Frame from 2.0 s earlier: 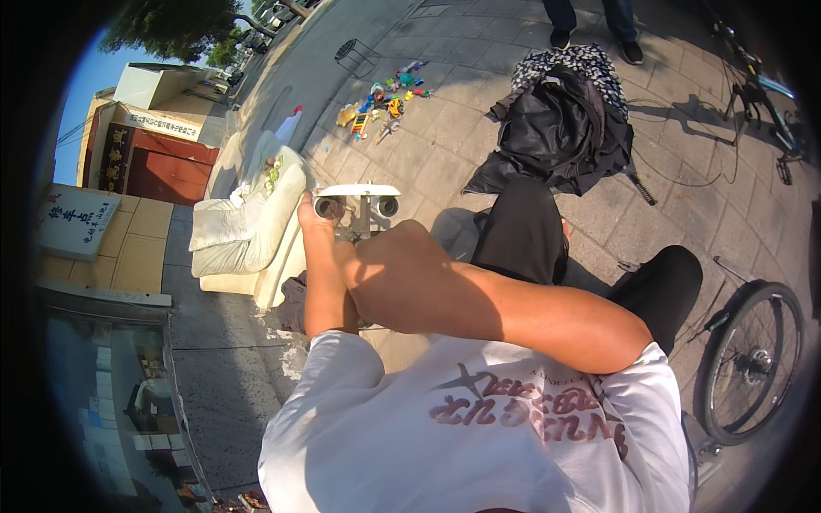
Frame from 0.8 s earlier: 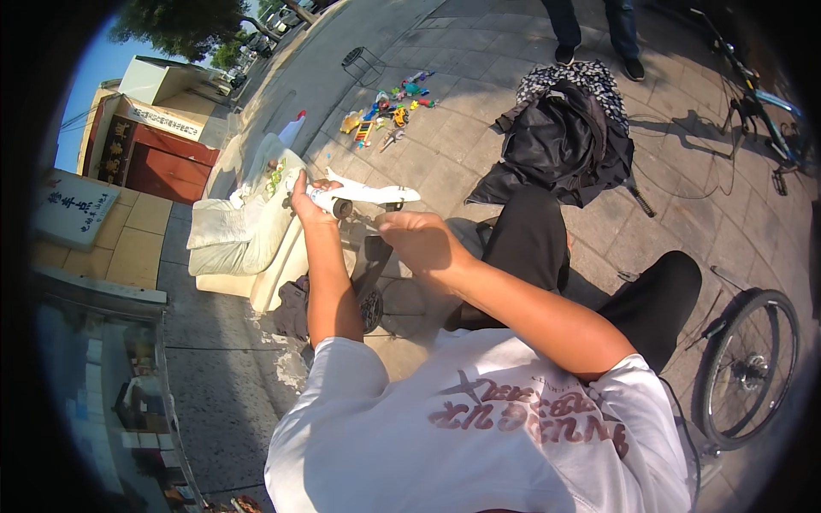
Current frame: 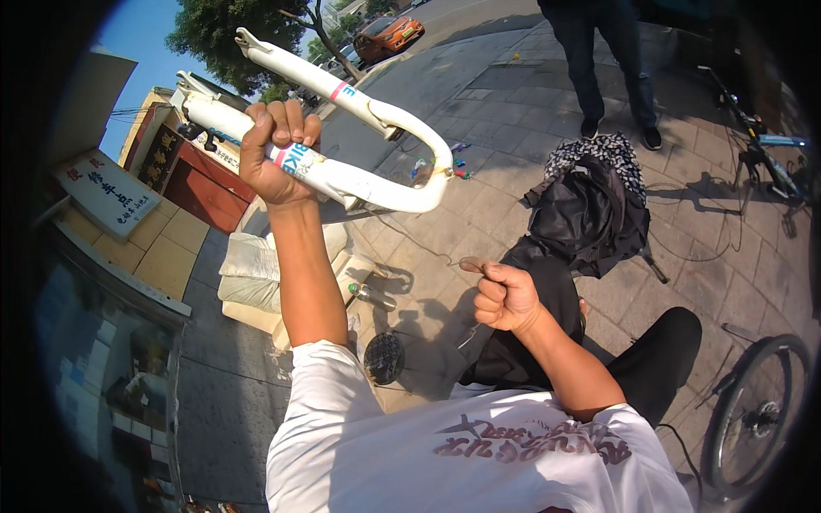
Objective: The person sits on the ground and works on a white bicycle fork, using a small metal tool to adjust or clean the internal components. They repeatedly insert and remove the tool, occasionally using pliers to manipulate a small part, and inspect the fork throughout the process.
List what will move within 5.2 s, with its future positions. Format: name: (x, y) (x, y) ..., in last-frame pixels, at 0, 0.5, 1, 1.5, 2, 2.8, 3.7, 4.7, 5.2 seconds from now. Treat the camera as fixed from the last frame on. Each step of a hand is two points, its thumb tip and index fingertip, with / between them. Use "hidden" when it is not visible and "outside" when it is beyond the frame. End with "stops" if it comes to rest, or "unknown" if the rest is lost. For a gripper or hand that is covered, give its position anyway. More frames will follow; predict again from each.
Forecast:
white bicycle fork with black mudguard: (331, 171) (333, 136) (347, 112) (365, 102) (359, 91) (381, 84) (399, 103) (391, 152) (395, 181)
long bent metal wire: (423, 246) (431, 223) (439, 197) (443, 173) (447, 172) (443, 146) (457, 158) (443, 160) (447, 190)
left hand: (263, 119)/(265, 129) (258, 74)/(258, 82) (300, 55)/(296, 64) (323, 45)/(318, 52) (316, 39)/(313, 46) (354, 38)/(348, 36) (366, 61)/(355, 65) (345, 118)/(347, 129) (355, 166)/(364, 166)
right hand: (489, 266)/(460, 264) (494, 247)/(466, 244) (482, 205)/(457, 201) (467, 185)/(466, 195) (490, 185)/(466, 184) (463, 188)/(455, 172) (487, 195)/(480, 183) (468, 183)/(446, 183) (479, 210)/(458, 212)

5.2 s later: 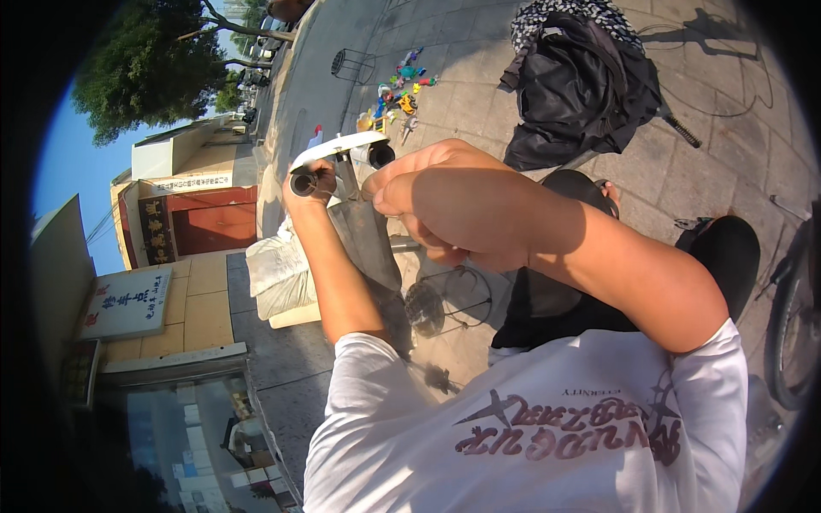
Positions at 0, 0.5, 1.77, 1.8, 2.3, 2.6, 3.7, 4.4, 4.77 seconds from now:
white bicycle fork with black mudguard: (339, 146) (408, 158) (428, 176) (428, 176) (414, 167) (411, 186) (430, 194) stops
long bent metal wire: (339, 196) (402, 183) (398, 193) (399, 193) (404, 190) (404, 209) (388, 233) stops
left hand: (291, 158)/(297, 154) (360, 165)/(370, 164) (383, 177)/(394, 175) (383, 176)/(395, 175) (367, 183)/(380, 179) (358, 182)/(370, 184) (382, 192)/(397, 192) stops
right hand: (390, 204)/(375, 207) (442, 193)/(430, 201) (439, 237)/(442, 231) (440, 236)/(444, 230) (456, 225)/(464, 225) (467, 267)/(470, 253) (430, 291)/(426, 280) (426, 289)/(426, 287) (425, 288)/(422, 290)

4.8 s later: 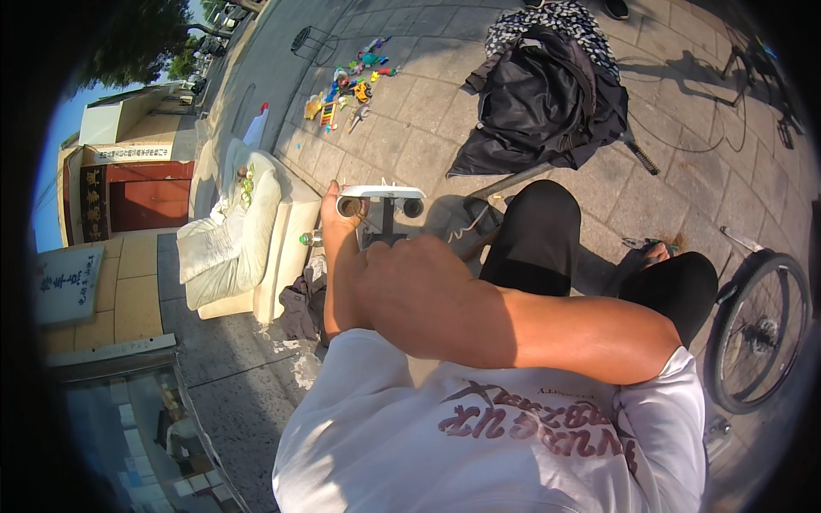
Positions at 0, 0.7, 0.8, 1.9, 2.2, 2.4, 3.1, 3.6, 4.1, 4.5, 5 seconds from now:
white bicycle fork with black mudguard: (381, 191) (380, 193) (380, 193) (374, 194) (371, 196) (371, 197) (363, 192) (358, 192) (363, 201) stops
long bent metal wire: (357, 232) (360, 234) (362, 234) hidden hidden (362, 234) (373, 237) (376, 238) (357, 247) stops
left hand: (331, 183)/(344, 187) (330, 184)/(343, 188) (331, 184)/(343, 188) (320, 183)/(333, 187) (318, 184)/(331, 188) (320, 184)/(331, 189) (311, 187)/(332, 184) (309, 192)/(324, 191) (308, 189)/(323, 191) (311, 184)/(324, 191) (315, 185)/(327, 194)
right hand: (388, 297)/(384, 298) (395, 298)/(390, 293) (396, 300)/(391, 286) (396, 308)/(395, 297) (392, 305)/(391, 291) (386, 294)/(388, 285) (406, 246)/(395, 240) (417, 273)/(411, 267) (398, 327)/(398, 318) (386, 332)/(380, 326) (387, 311)/(384, 305)

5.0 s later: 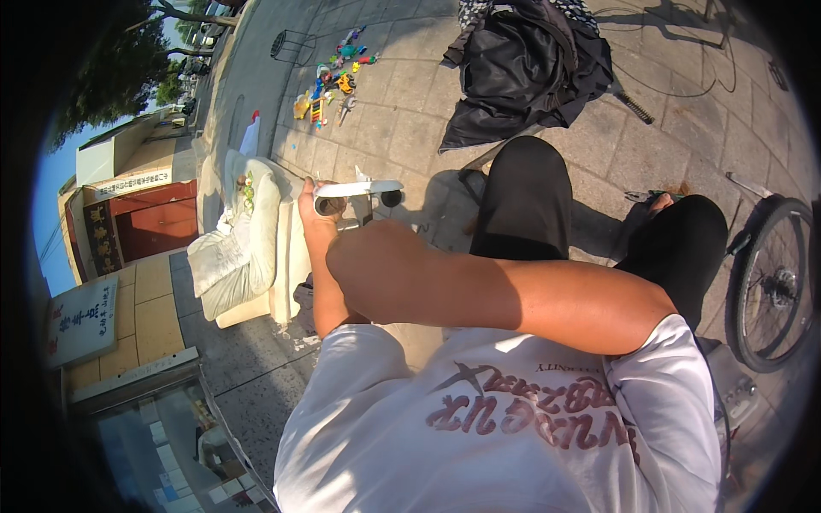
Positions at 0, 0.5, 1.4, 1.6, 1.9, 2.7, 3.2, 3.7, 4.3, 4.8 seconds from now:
white bicycle fork with black mudguard: (358, 189) (354, 185) (298, 176) (219, 196) (113, 231) hidden (77, 115) (114, 91) (446, 46) (487, 68)
long bent metal wire: (336, 223) (344, 227) (360, 221) (331, 220) (285, 206) (282, 127) (311, 118) (492, 2) (666, 55) (662, 59)
left hand: (305, 179)/(318, 186) (303, 181)/(316, 184) (239, 171)/(245, 185) (149, 193)/(162, 204) unknown
right hand: (372, 287)/(369, 282) (378, 244)/(380, 247) (431, 209)/(416, 221) (439, 209)/(398, 219) (433, 182)/(388, 194) (472, 130)/(422, 137) (520, 125)/(473, 131) (606, 97)/(573, 76) (731, 122)/(714, 108) (729, 118)/(712, 109)

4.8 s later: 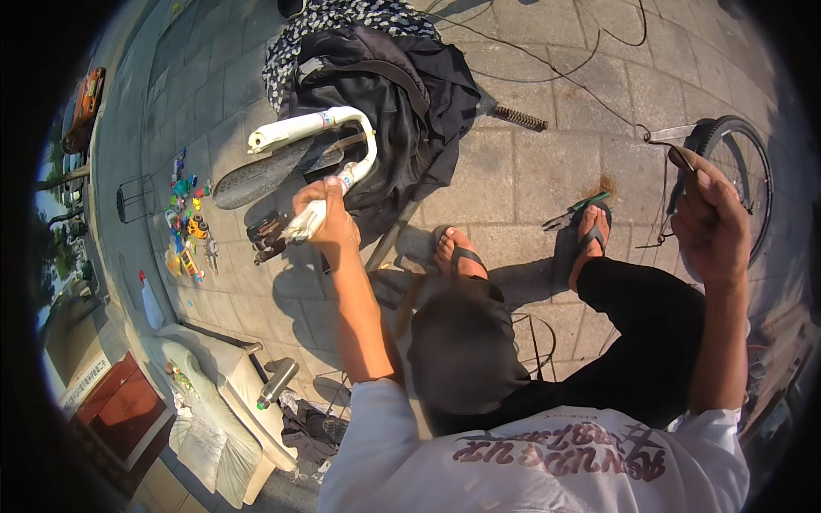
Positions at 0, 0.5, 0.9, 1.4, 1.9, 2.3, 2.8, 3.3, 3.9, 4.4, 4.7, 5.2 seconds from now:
white bicycle fork with black mudguard: (323, 186) (322, 181) (317, 193) (341, 177) (336, 194) (343, 190) (344, 200) (264, 204) (163, 315) (158, 397) (166, 409) (238, 381)
long bent metal wire: (577, 85) (576, 96) (571, 91) (583, 80) (593, 78) (586, 88) (585, 86) (606, 98) (535, 119) (493, 131) (463, 134) (419, 162)
left hand: (334, 178)/(322, 190) (326, 169)/(314, 182) (318, 177)/(307, 191) (336, 164)/(326, 175) (331, 176)/(325, 188) (358, 181)/(352, 193) (360, 181)/(350, 190) (281, 175)/(282, 191) (103, 357)/(118, 372) (135, 444)/(137, 445) (148, 454)/(151, 457) (204, 415)/(211, 414)
right hand: (703, 175)/(668, 151) (699, 172)/(661, 148) (698, 171)/(659, 149) (705, 164)/(667, 140) (706, 166)/(671, 145) (708, 166)/(668, 144) (705, 170)/(665, 146) (702, 171)/(660, 138) (632, 178)/(590, 144) (596, 165)/(549, 135) (566, 155)/(526, 131) (559, 172)/(532, 156)

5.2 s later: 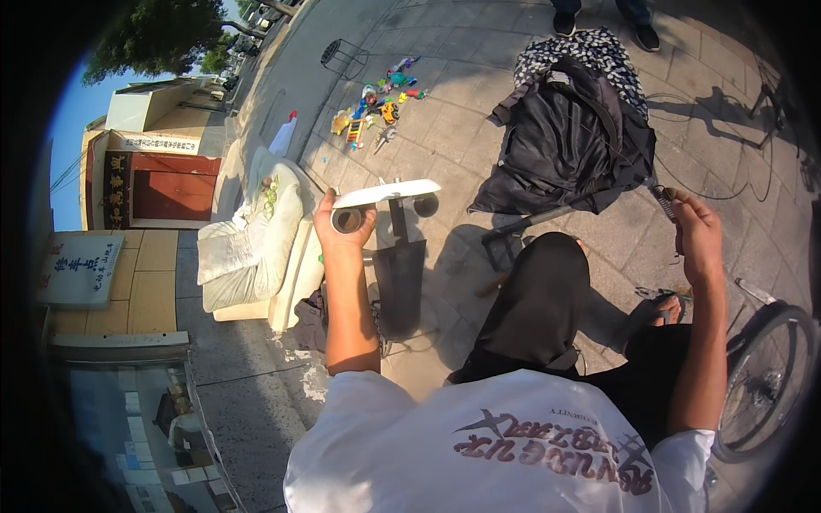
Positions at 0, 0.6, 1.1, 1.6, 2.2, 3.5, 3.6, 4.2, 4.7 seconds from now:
white bicycle fork with black mudguard: (382, 194) (415, 195) (405, 183) (406, 181) (414, 176) (413, 178) (412, 177) (445, 168) (549, 162)
long bent metal wire: (616, 154) (611, 150) (620, 150) (621, 158) (616, 154) (573, 199) (574, 211) (616, 214) (683, 217)
left hand: (327, 191)/(337, 192) (367, 190)/(377, 190) (356, 186)/(365, 187) (356, 186)/(365, 185) (364, 182)/(372, 181) (366, 179)/(373, 176) (366, 179)/(373, 175) (385, 148)/(395, 157) (539, 133)/(537, 139)
right hand: (677, 201)/(667, 192) (669, 197)/(661, 191) (666, 195)/(657, 188) (673, 199)/(662, 189) (674, 200)/(662, 191) (689, 254)/(670, 234) (688, 263)/(669, 243) (711, 261)/(696, 249) (736, 276)/(726, 268)

